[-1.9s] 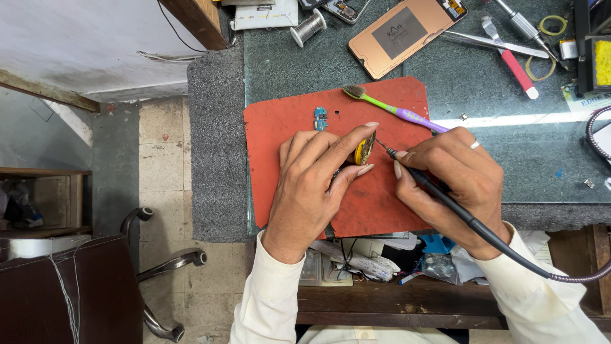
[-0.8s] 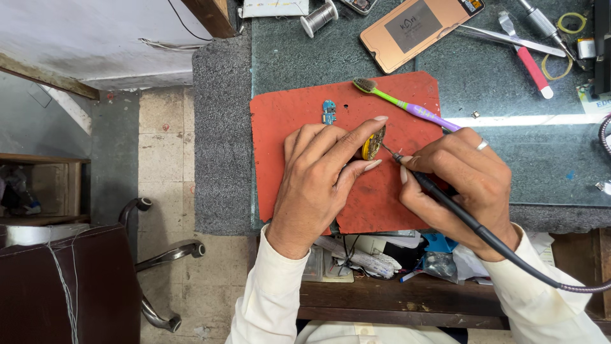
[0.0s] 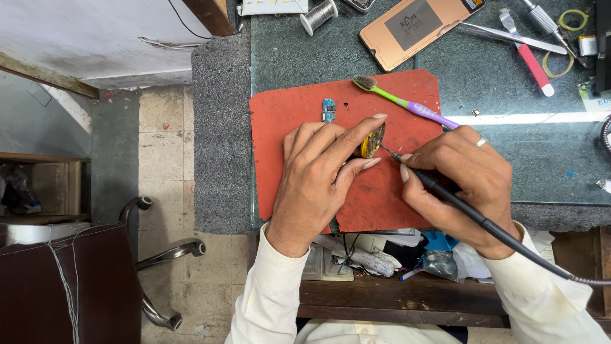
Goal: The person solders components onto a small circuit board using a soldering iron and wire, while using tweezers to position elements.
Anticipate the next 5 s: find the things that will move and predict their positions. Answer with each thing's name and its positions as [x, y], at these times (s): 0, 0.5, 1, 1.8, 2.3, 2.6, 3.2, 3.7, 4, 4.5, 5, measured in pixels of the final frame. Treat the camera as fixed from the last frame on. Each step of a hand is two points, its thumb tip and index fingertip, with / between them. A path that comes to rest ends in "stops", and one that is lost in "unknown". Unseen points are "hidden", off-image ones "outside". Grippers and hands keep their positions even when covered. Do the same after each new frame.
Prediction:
black soldering iron: [447, 195] [449, 194] [461, 190] [488, 166] [411, 216] [405, 230] [404, 233] stops
round yellow flux tin: [373, 140] [373, 141] [373, 141] [360, 146] stops
larger blue circuit board: hidden hidden hidden [326, 164] [320, 170] [319, 176] stops
left hand: [372, 165]/[379, 116] [374, 165]/[380, 117] [371, 166]/[378, 117] [349, 186]/[322, 130] [330, 195]/[304, 151] [324, 205]/[312, 157] [311, 196]/[314, 150] [323, 199]/[319, 156] stops
right hand: [409, 167]/[414, 163] [410, 168]/[414, 165] [418, 168]/[426, 164] [446, 147]/[444, 153] [372, 196]/[374, 183] [373, 206]/[374, 195] [375, 213]/[377, 202] [374, 213]/[374, 202] stops

